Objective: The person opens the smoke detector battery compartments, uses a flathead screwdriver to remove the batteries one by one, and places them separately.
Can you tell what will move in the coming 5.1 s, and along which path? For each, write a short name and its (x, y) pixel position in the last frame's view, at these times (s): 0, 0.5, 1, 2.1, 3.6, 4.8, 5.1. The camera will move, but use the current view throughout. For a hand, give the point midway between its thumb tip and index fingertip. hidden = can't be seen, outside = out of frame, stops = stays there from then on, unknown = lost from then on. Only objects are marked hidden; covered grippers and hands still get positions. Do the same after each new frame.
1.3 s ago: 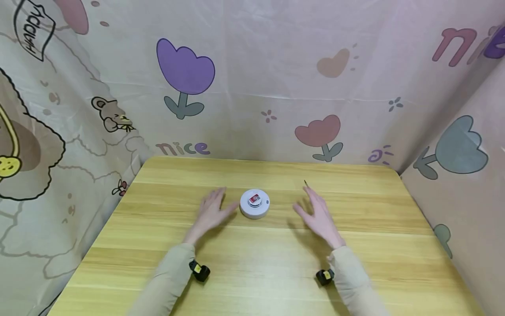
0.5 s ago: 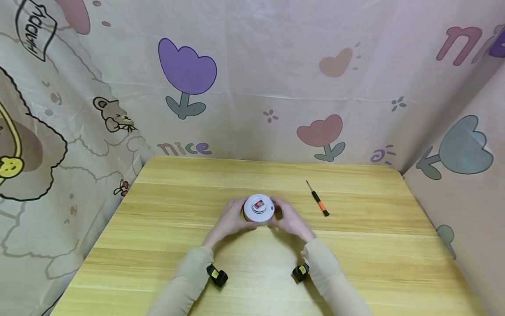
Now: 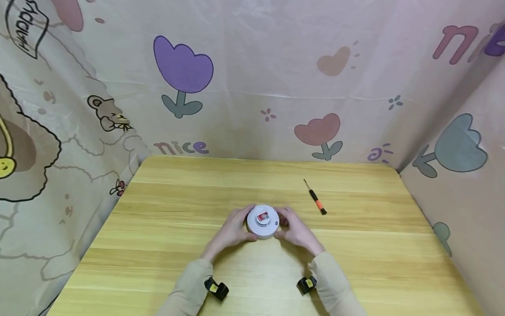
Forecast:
left hand: (251, 223) (254, 220) (256, 213) (254, 213) (259, 213) (263, 216) (263, 217)
right hand: (268, 224) (271, 226) (278, 221) (277, 220) (279, 218) (275, 220) (275, 220)

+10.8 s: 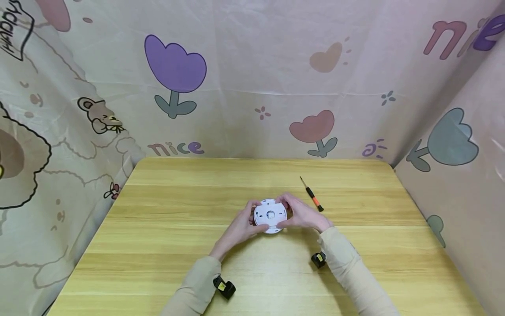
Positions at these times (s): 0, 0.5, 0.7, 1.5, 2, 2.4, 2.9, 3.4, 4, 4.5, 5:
white oval cover plate: (271, 214) (270, 212) (272, 211) (280, 207) (304, 191) (326, 185) (332, 192) (331, 199) stops
right hand: (273, 218) (271, 214) (273, 213) (281, 211) (304, 196) (326, 190) (333, 196) (332, 203) (332, 199) (317, 198) (312, 204)

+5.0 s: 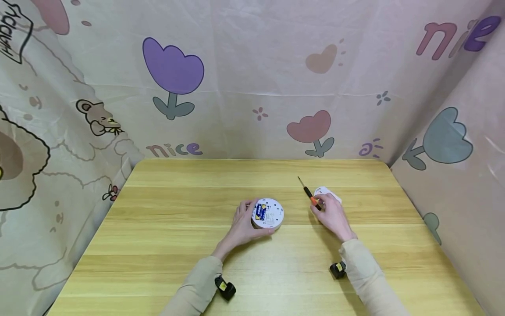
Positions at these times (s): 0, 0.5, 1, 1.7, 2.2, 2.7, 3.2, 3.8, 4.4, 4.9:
black and orange screwdriver: (310, 195) (310, 194) (309, 195) (307, 192) (309, 194) (308, 191) (304, 194) (300, 196) (293, 195) (287, 196)
left hand: (261, 217) (259, 217) (259, 216) (262, 215) (263, 214) (260, 214) (257, 209) stops
right hand: (310, 204) (310, 204) (310, 205) (308, 204) (315, 196) (318, 189) (312, 188) (307, 190) (296, 189) (286, 189)

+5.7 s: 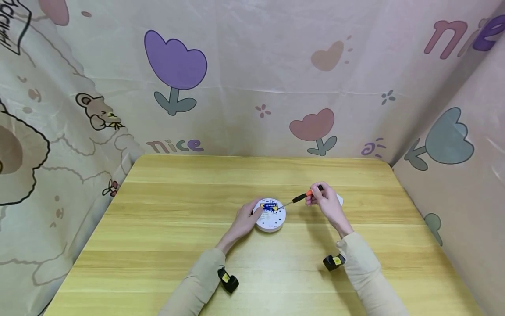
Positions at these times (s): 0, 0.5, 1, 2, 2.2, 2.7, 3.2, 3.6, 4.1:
black and orange screwdriver: (301, 197) (305, 198) (308, 196) (312, 194) stops
blue and yellow 9V battery: (270, 207) (270, 208) (271, 208) (275, 209) (275, 209) (277, 213) (276, 216) stops
left hand: (258, 205) (258, 205) (258, 205) (262, 211) (262, 210) (261, 211) (268, 217) (267, 218) (260, 213)
right hand: (307, 190) (312, 192) (316, 190) (323, 188) stops

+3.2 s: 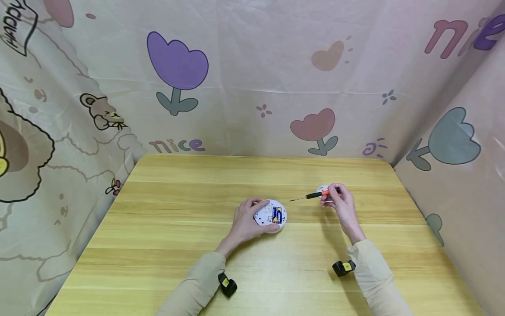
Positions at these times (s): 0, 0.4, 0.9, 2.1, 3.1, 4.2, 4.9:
black and orange screwdriver: (314, 195) (314, 197) (313, 195) (310, 200) (300, 207) stops
left hand: (269, 216) (268, 217) (260, 213) (261, 209) stops
right hand: (326, 188) (326, 189) (325, 189) (320, 195) (302, 203) (312, 205) (306, 203)

